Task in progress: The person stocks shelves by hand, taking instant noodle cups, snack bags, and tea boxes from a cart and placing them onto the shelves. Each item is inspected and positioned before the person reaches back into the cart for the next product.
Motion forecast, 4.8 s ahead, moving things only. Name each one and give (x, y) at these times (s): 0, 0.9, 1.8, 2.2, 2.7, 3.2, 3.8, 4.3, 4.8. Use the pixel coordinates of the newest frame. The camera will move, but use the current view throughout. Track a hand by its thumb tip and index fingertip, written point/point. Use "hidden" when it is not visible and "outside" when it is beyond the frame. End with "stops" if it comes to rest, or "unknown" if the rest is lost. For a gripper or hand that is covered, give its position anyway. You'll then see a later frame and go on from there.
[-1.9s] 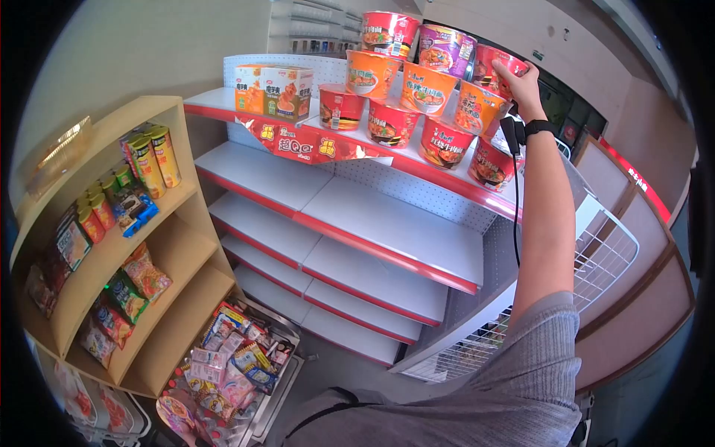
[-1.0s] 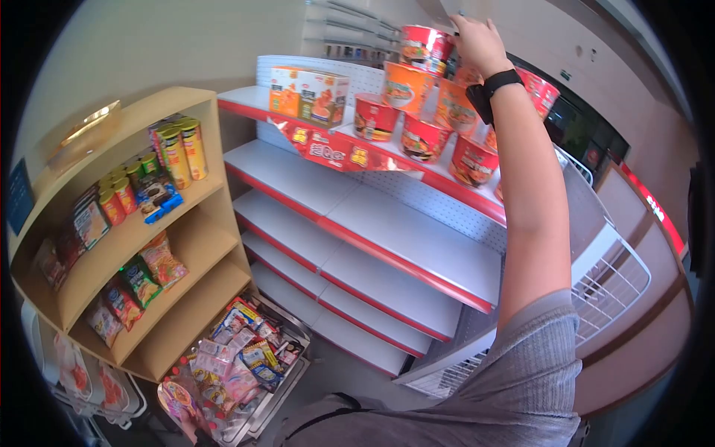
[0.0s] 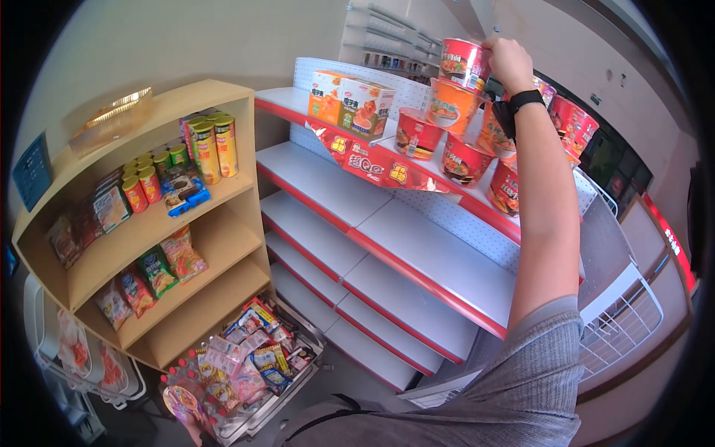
purple instant noodle cup: (543, 91) (523, 97) (527, 102) stops
purple instant noodle cup: (183, 403) (183, 400) (189, 403) (193, 398) (193, 397) (202, 390) (302, 350) (525, 45) (522, 44)
left hand: (180, 418)/(181, 418) (187, 407)/(180, 404) (198, 403)/(181, 395) (200, 407)/(179, 396) (197, 400)/(185, 387) (198, 395)/(198, 381) (269, 351)/(291, 338) (254, 369)/(271, 375) (249, 373)/(261, 375)
right hand: (492, 53)/(484, 48) (522, 83)/(525, 73) (565, 105)/(569, 100) (569, 102)/(570, 97) (570, 102)/(570, 98) (568, 85)/(573, 73) (332, 382)/(293, 345) (513, 64)/(552, 29) (533, 36)/(566, 29)

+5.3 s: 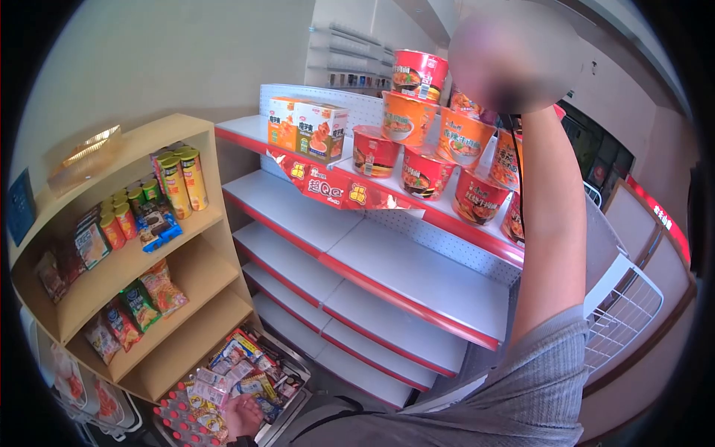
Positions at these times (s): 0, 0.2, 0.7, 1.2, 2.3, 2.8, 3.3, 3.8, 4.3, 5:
purple instant noodle cup: (468, 39) (470, 40) (490, 63) hidden hidden hidden hidden hidden hidden hidden
pink snack bag: (237, 412) (237, 412) (237, 412) (237, 412) (237, 412) (234, 411) (209, 414) (238, 419) (311, 419) (339, 417)
left hand: (235, 396)/(246, 398) (239, 398)/(248, 399) (250, 407)/(257, 409) outside outside outside (196, 443)/(194, 436) (238, 431)/(232, 414) (309, 435)/(313, 432) (334, 429)/(337, 422)
right hand: (471, 51)/(507, 38) (470, 51)/(507, 37) (326, 153)/(348, 111) (377, 419)/(383, 420) (283, 417)/(283, 419) (222, 398)/(220, 395) (207, 402)/(198, 396) (252, 439)/(233, 424) (369, 432)/(363, 422) (361, 420)/(355, 411)

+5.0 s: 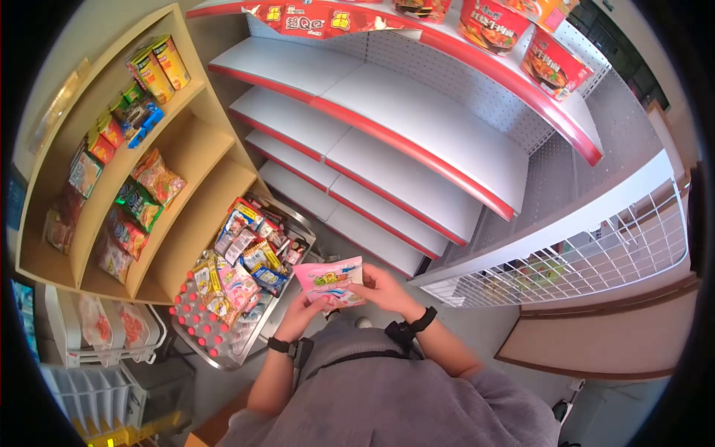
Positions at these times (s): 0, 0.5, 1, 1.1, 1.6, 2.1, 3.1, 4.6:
pink snack bag: (332, 283) (354, 201) (393, 102) (401, 89) (396, 62) (391, 57) (375, 59) (375, 59)
left hand: (325, 299)/(329, 289) (294, 263)/(304, 255) (288, 256)/(296, 252) (289, 256)/(298, 251) (293, 282)/(300, 279) (301, 279)/(308, 276) (270, 290)/(276, 287) (217, 285)/(191, 286)
right hand: (351, 287)/(346, 275) (373, 214)/(371, 198) (406, 112)/(405, 104) (410, 97)/(409, 91) (402, 68)/(406, 61) (391, 72)/(397, 64) (405, 88)/(414, 87) (344, 231)/(343, 227)

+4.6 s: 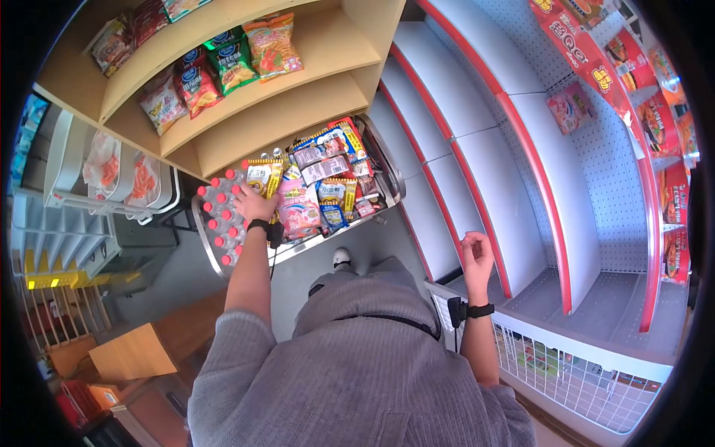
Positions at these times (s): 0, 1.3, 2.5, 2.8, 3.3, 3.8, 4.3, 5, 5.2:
yellow snack bag: (264, 179) (407, 213) (574, 121) (570, 116) (566, 112) stops
dark red and black snack bag: (321, 163) (321, 163) (321, 163) (321, 163) (321, 163) (321, 163) (330, 161) (326, 162) (335, 153)
left hand: (277, 197)/(245, 182) (372, 227)/(374, 214) (369, 196)/(376, 195) (376, 192)/(383, 192) (367, 195)/(374, 196) (324, 205)/(319, 199) (332, 179)/(324, 142) (323, 172)/(319, 152) (326, 167)/(330, 146)
right hand: (465, 242)/(467, 237) (412, 228)/(408, 210) (568, 123)/(575, 123) (567, 118)/(586, 124) (567, 117)/(583, 131) (573, 155)/(575, 156) (495, 243)/(496, 238) (487, 238)/(489, 233) (472, 236)/(474, 230)

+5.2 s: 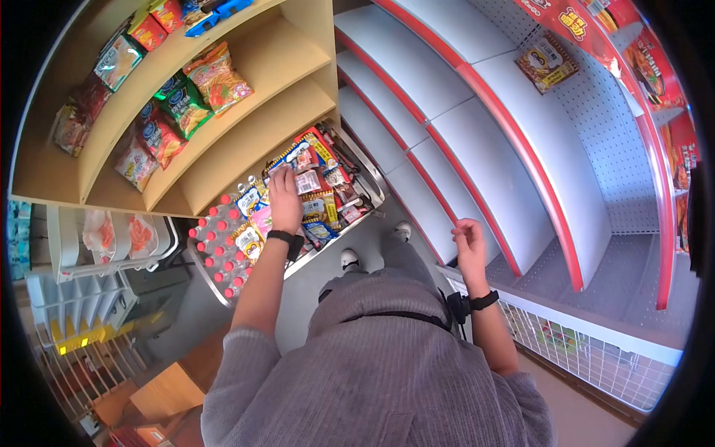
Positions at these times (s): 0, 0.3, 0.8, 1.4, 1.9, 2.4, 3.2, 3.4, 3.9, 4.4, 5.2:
dark red and black snack bag: (299, 173) (372, 184) (523, 220) (594, 141) (582, 109) (576, 105) stops
pink snack bag: (263, 221) (263, 221) (263, 221) (263, 221) (263, 221) (263, 221) (263, 221) (267, 223) (277, 226) (277, 228) (325, 230)
left hand: (292, 191)/(290, 170) (344, 200)/(363, 169) (498, 210)/(536, 202) (484, 176)/(499, 135) (369, 205)/(363, 179) (369, 205)/(361, 181) (354, 216)/(347, 194) (332, 226)/(327, 214) (295, 243)/(274, 238) (281, 243)/(262, 239) (319, 253)/(330, 232)
right hand: (457, 232)/(459, 224) (422, 223)/(425, 197) (524, 222)/(538, 209) (594, 156)/(604, 153) (585, 115)/(588, 116) (580, 104)/(584, 108) (575, 104)/(575, 116) (579, 113)/(575, 124) (514, 196)/(520, 185) (464, 232)/(463, 223) (380, 250)/(376, 242)

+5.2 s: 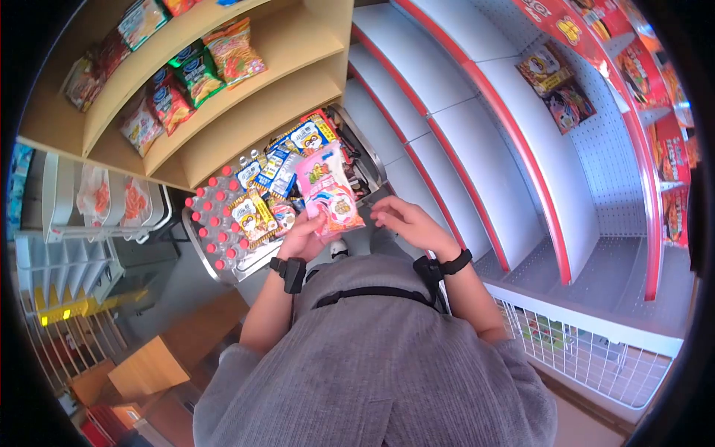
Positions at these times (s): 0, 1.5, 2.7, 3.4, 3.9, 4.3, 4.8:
pink snack bag: (328, 196) (464, 164) (482, 149) (573, 108) (577, 99) stops
left hand: (322, 215)/(333, 198) (431, 184)/(430, 179) (427, 168)/(429, 164) (349, 169)/(354, 172) (354, 167)/(358, 171) (353, 170)/(358, 175) (334, 185)/(339, 188)
right hand: (381, 218)/(377, 211) (455, 190)/(453, 179) (478, 180)/(475, 168) (565, 128)/(570, 133) (558, 118)/(559, 109) (556, 119)/(556, 107) (549, 118)/(552, 103)

